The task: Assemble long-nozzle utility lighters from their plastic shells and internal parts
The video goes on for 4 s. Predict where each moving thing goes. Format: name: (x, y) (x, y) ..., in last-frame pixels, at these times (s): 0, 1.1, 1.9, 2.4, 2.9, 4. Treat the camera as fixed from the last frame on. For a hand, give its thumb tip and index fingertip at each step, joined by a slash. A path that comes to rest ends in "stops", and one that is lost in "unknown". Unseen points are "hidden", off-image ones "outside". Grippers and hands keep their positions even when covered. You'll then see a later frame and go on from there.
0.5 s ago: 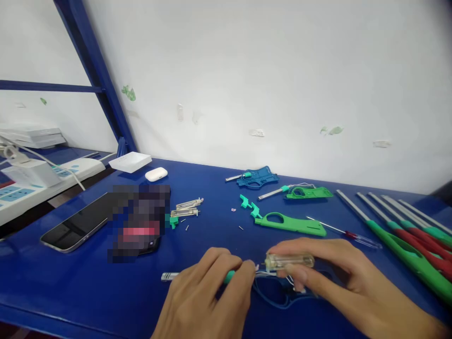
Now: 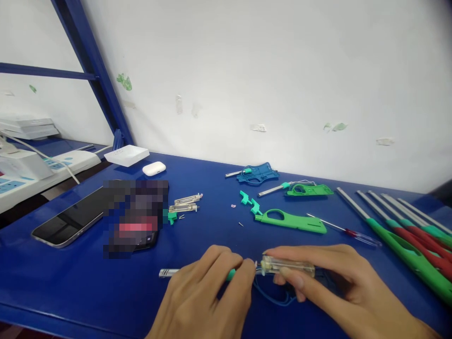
clear plastic fuel tank: (287, 267) (286, 272) (289, 281) (287, 287) (294, 282) (292, 283)
left hand: (237, 268)/(253, 263) (245, 272)/(255, 274) (249, 283)/(258, 276) unknown
right hand: (280, 269)/(264, 255) (276, 278)/(261, 268) (283, 290)/(258, 273) (289, 299)/(263, 286) (298, 293)/(271, 276) (283, 288)/(271, 283)

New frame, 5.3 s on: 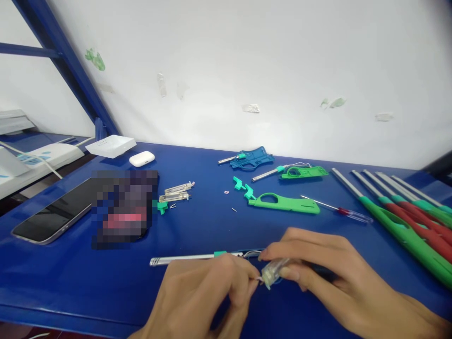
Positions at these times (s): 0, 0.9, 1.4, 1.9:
clear plastic fuel tank: (275, 270) (275, 279) (273, 275) (286, 253)
blue lighter half-shell with metal nozzle: (257, 260) (256, 264) (255, 266) (264, 273)
right hand: (277, 263)/(259, 262) (275, 266)/(267, 277) (273, 265)/(271, 280) (287, 243)/(276, 258)

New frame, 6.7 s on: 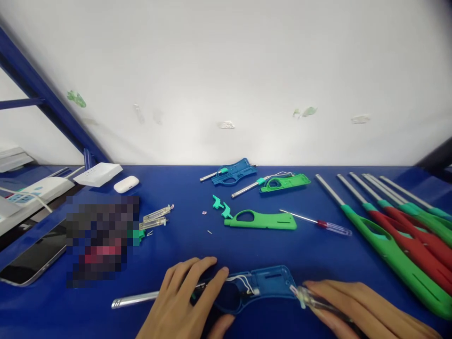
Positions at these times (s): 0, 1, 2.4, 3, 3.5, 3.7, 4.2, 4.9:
clear plastic fuel tank: hidden hidden (317, 312) (292, 310) (293, 314) (290, 315) (297, 313) (292, 308)
blue lighter half-shell with metal nozzle: (239, 290) (240, 285) (246, 297) (250, 320) (253, 325) stops
left hand: (217, 301)/(227, 268) (218, 301)/(229, 262) (222, 313)/(244, 289) (226, 334)/(249, 323) outside/(251, 319) outside/(251, 318) outside/(251, 316) outside/(253, 316)

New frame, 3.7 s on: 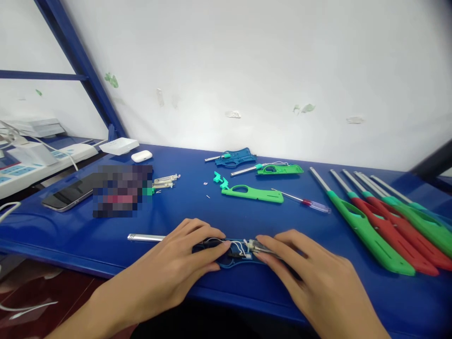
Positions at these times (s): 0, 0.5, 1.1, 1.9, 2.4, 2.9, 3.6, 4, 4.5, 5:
clear plastic fuel tank: (264, 249) (270, 249) (267, 248) (264, 248) (263, 246) (262, 243) (257, 243) (259, 241) (256, 245) (256, 246)
left hand: (216, 261)/(233, 251) (216, 264)/(233, 251) (218, 263)/(235, 251) (219, 263)/(235, 251) (217, 263)/(234, 249) (236, 237)/(244, 241) (235, 240)/(241, 246) (235, 239)/(238, 244) (232, 245)/(240, 251) (232, 243)/(239, 251)
right hand: (267, 253)/(260, 241) (272, 252)/(263, 241) (269, 253)/(261, 240) (270, 253)/(259, 240) (269, 252)/(260, 239) (265, 247)/(253, 235) (264, 248)/(252, 234) (265, 249)/(255, 233) (262, 251)/(253, 237) (262, 252)/(254, 239)

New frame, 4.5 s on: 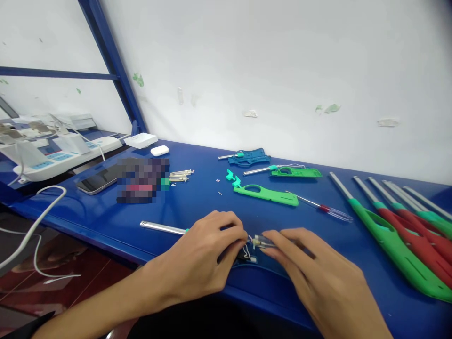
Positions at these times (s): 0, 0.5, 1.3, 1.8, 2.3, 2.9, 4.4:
left hand: (243, 241)/(250, 248) (242, 239)/(249, 248) (243, 237)/(248, 243) (241, 240)/(247, 248) (244, 239)/(246, 246) (243, 237)/(245, 246) (221, 180)/(227, 178)
right hand: (273, 250)/(264, 236) (274, 252)/(265, 238) (275, 250)/(267, 235) (273, 250)/(263, 237) (273, 252)/(265, 239) (271, 256)/(261, 237) (279, 243)/(274, 226)

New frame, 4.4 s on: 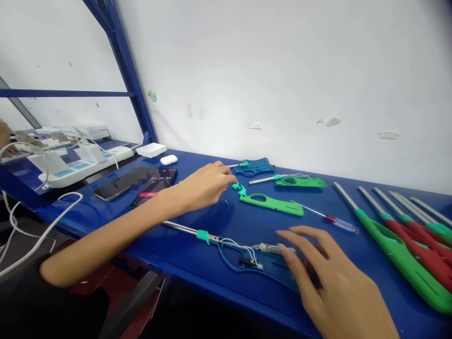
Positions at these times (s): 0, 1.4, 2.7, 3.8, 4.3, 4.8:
clear plastic fuel tank: (275, 249) (264, 251) hidden hidden hidden hidden
blue lighter half-shell with metal nozzle: (244, 258) (239, 263) (245, 268) (237, 262) stops
teal plastic trigger: (235, 186) (234, 247) (243, 259) stops
left hand: (228, 189)/(234, 187) (232, 249)/(240, 238) (242, 266)/(248, 248) (226, 246)/(235, 249) (232, 241)/(237, 249) (231, 241)/(237, 249)
right hand: (286, 251)/(281, 234) (257, 259)/(253, 264) (257, 258)/(258, 264) (256, 267)/(255, 266) (257, 267)/(254, 268) (256, 271)/(242, 256)

